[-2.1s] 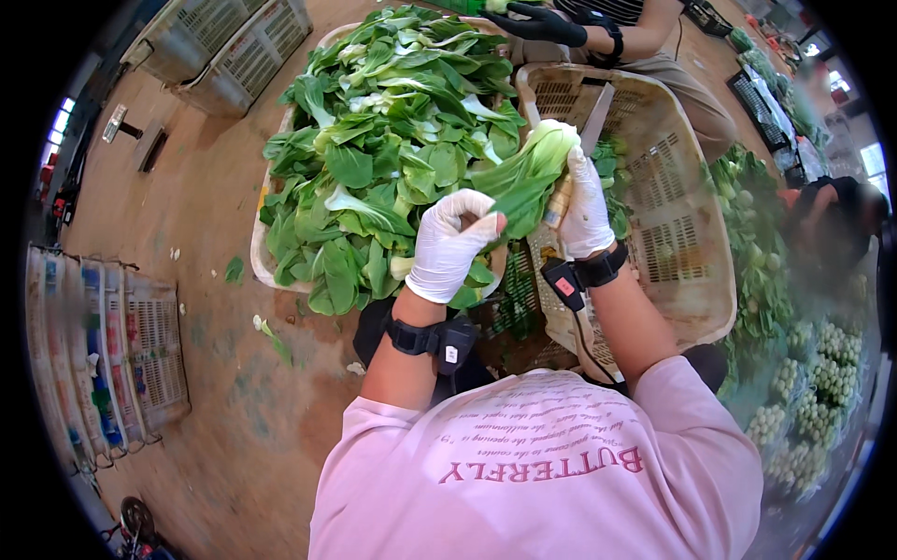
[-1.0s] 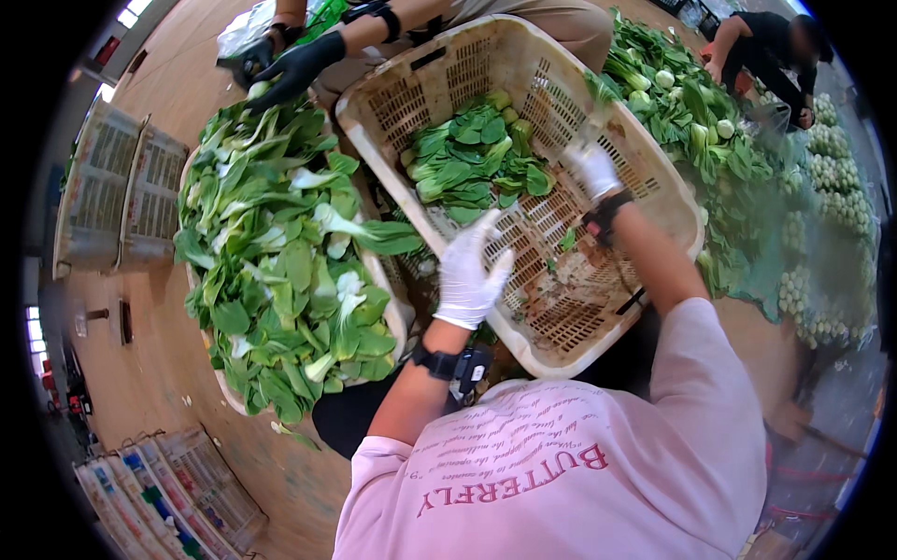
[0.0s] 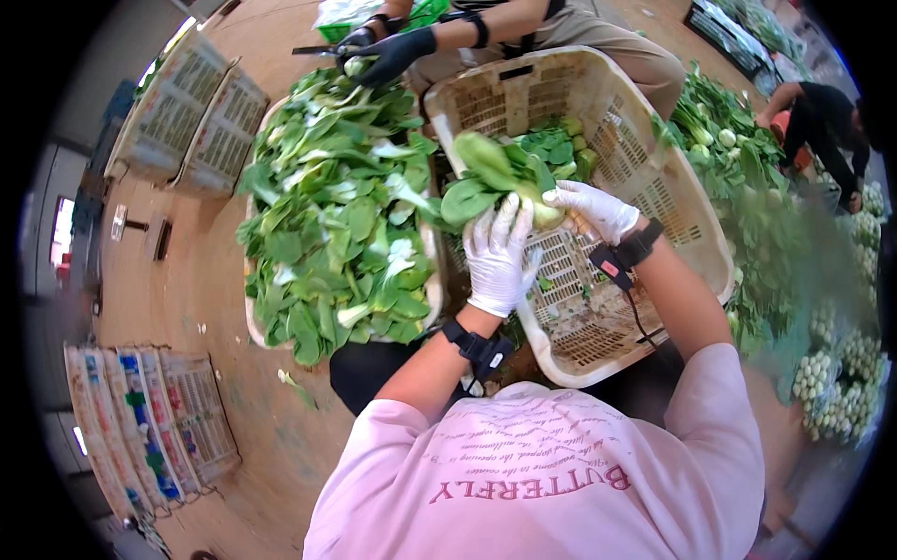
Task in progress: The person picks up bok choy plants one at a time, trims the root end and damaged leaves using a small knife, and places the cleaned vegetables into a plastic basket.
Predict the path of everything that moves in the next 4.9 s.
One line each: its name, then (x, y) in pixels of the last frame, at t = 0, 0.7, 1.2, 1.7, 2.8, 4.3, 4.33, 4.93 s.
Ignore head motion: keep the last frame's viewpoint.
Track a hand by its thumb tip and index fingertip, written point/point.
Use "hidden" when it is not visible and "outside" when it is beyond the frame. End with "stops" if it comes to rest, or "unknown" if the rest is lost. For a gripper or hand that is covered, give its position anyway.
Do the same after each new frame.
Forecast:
small knife with wooden handle: (541, 203) (295, 255) (296, 242) (260, 205) (261, 178) (385, 143) stops
bok choy plant: (505, 185) (288, 246) (292, 255) (282, 255) (269, 270) (379, 182) (380, 184) (413, 172)
left hand: (533, 250)/(525, 202) (310, 242)/(277, 253) (305, 251)/(279, 253) (313, 241)/(274, 253) (254, 268)/(249, 261) (337, 252)/(279, 227) (342, 251)/(288, 227) (338, 257)/(327, 264)
right hand: (545, 190)/(537, 201) (319, 241)/(309, 235) (314, 228)/(315, 221) (285, 254)/(286, 221) (275, 187)/(291, 200) (396, 153)/(360, 165) (393, 160)/(363, 164) (430, 160)/(396, 154)

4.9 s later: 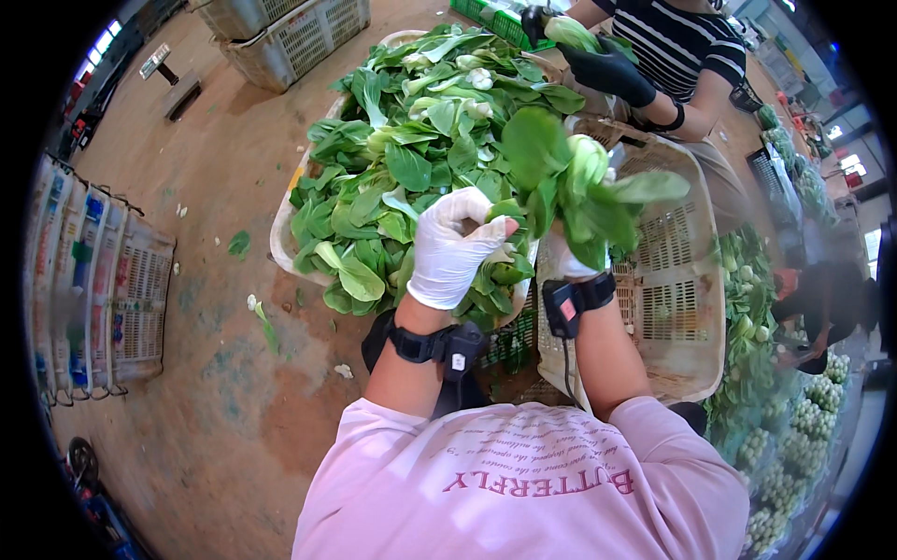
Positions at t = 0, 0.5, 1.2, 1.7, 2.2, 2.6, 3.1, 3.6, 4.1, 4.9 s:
small knife with wooden handle: (573, 151) (571, 156) (654, 183) (675, 201) (706, 284) (649, 261) (591, 241) (547, 227) (665, 242) (485, 157)
bok choy plant: (582, 185) (579, 212) (584, 212) (504, 215) (674, 286) hidden hidden hidden hidden hidden
bok choy plant: hidden hidden hidden hidden (587, 215) (587, 215) (578, 194) (565, 232) (665, 226) (468, 200)
left hand: (506, 219)/(491, 219) (491, 190)/(477, 152) (495, 199)/(459, 143) (490, 226)/(513, 179) (555, 269)/(553, 227) (602, 315)/(614, 277) (584, 330)/(596, 313) (586, 328)/(600, 311) (605, 313)/(608, 275) (443, 179)/(456, 158)
right hand: (605, 185)/(574, 159) (601, 190)/(562, 173) (602, 202)/(611, 187) (648, 209)/(626, 180) (686, 287)/(685, 277) (700, 260)/(696, 263) (545, 222)/(551, 209) (551, 249)/(559, 236) (631, 259)/(641, 257) (516, 181)/(512, 156)

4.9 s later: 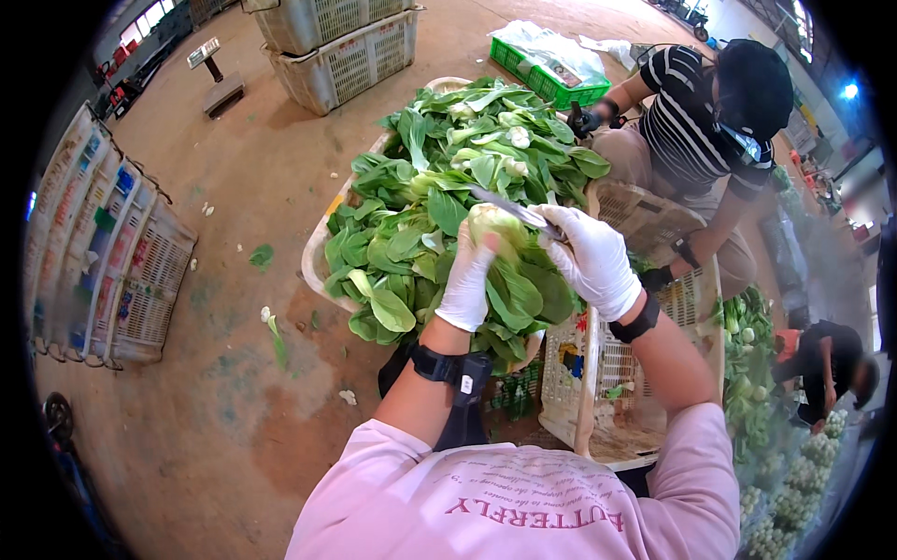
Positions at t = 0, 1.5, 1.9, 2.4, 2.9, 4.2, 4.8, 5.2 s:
small knife with wooden handle: (521, 214) (498, 199) (488, 204) (530, 139) (594, 182) (675, 334) (670, 313) (623, 286)
bok choy plant: (507, 252) (491, 259) (495, 263) (492, 257) (592, 273) (653, 295) hidden hidden
bok choy plant: hidden hidden hidden hidden hidden hidden (628, 298) (609, 298)
left hand: (482, 229)/(492, 211) (501, 254)/(480, 210) (505, 251)/(483, 215) (483, 244)/(479, 212) (459, 228)/(406, 196) (489, 236)/(498, 241) (609, 372)/(619, 357) (596, 379)/(606, 372)
right hand: (546, 239)/(545, 217) (508, 222)/(505, 198) (514, 239)/(496, 202) (522, 175)/(527, 153) (605, 208)/(556, 203) (685, 329)/(672, 320) (656, 318)/(658, 319) (613, 300)/(625, 292)

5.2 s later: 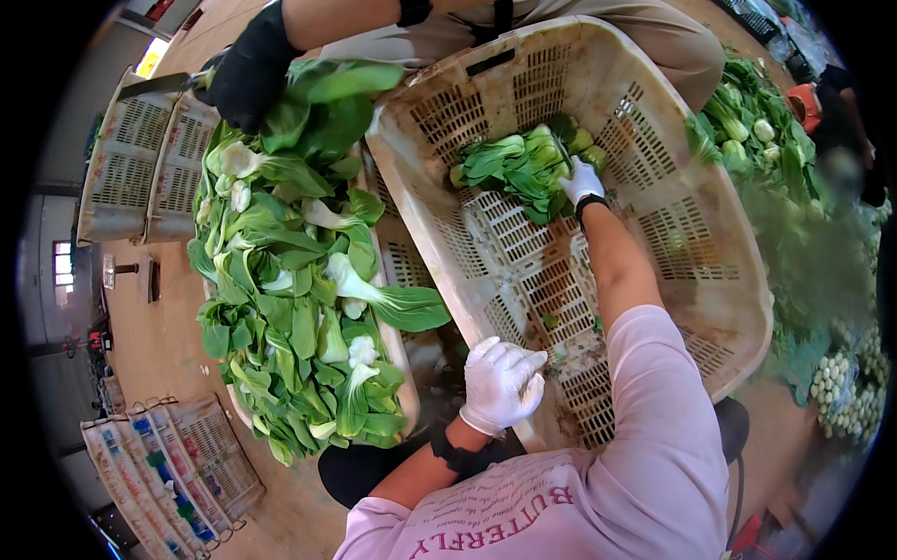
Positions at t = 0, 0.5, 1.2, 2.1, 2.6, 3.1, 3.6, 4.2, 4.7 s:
small knife with wooden handle: (565, 155) (602, 215) (563, 226) (266, 346) (197, 293) (221, 353) (229, 320) (210, 321) (215, 394)
bok choy plant: (551, 188) (550, 240) (538, 245) (222, 362) (210, 402) (192, 378) (208, 357) (200, 384) (228, 413)
left hand: (532, 373)/(541, 358) (539, 363)/(542, 350) (536, 367)/(541, 355) (274, 367)/(261, 345) (225, 408)/(227, 365) (259, 382)/(237, 359) (253, 379)/(242, 347) (257, 392)/(227, 376) (242, 398)/(227, 379)
right hand: (561, 181)/(574, 159) (586, 236)/(601, 228) (565, 253)/(575, 232) (284, 394)/(278, 355) (231, 341)/(233, 320) (247, 396)/(235, 353) (248, 364)/(256, 344) (241, 385)/(227, 327) (237, 403)/(226, 396)

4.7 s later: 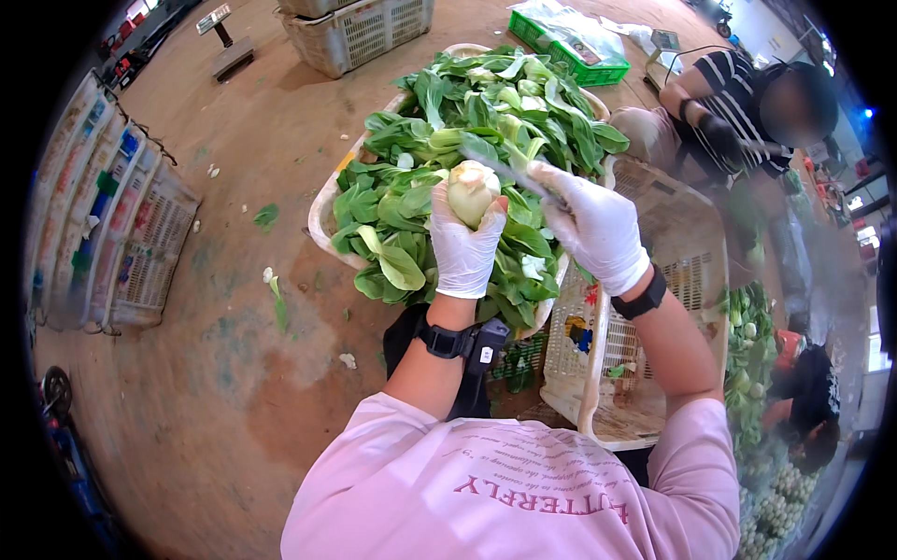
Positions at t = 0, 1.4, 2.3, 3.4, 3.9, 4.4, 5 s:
small knife with wooden handle: (513, 175) (548, 130) (482, 172) (546, 144) (560, 160) (652, 164) (606, 180)
bok choy plant: (474, 196) (486, 224) (505, 272) (539, 257) (544, 257) (605, 248) (571, 264)
left hand: (503, 201)/(468, 178) (446, 179)/(459, 165) (503, 203)/(507, 189) (525, 209)/(510, 184) (557, 249)/(551, 234) (541, 252)/(548, 218) (561, 247)/(549, 256)
right hand: (547, 201)/(546, 188) (530, 173)/(525, 161) (526, 212)/(511, 185) (529, 187)/(518, 180) (545, 214)/(538, 188) (630, 196)/(620, 183) (585, 206)/(580, 203)

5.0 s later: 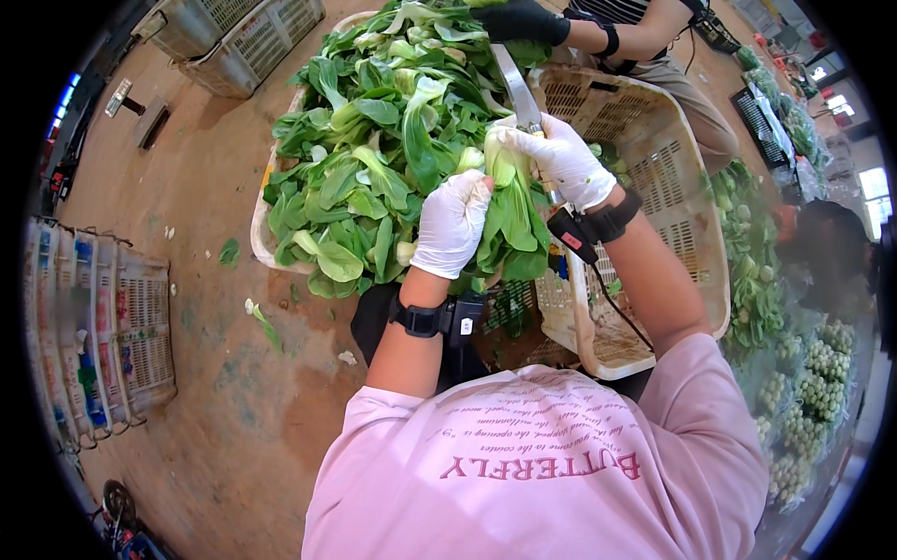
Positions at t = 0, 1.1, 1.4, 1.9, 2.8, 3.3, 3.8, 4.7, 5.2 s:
small knife with wooden handle: (520, 95) (604, 103) (582, 132) (556, 136) (576, 145) (569, 129) (732, 226) (671, 190) (644, 177)
bok choy plant: (510, 196) (526, 178) (516, 186) (500, 185) (476, 206) (524, 204) (687, 240) hidden hidden
left hand: (492, 182)/(484, 194) (462, 185)/(458, 151) (532, 213)/(509, 162) (469, 171)/(491, 168) (433, 164)/(479, 153) (501, 196)/(496, 214) (487, 198)/(482, 216) (477, 202)/(455, 233) (460, 191)/(466, 224)
right hand: (504, 130)/(501, 129) (560, 170)/(570, 101) (541, 211)/(542, 125) (543, 184)/(533, 163) (567, 153)/(543, 136) (542, 154)/(540, 139) (715, 213)/(708, 210) (601, 199)/(611, 205) (623, 194)/(628, 198)

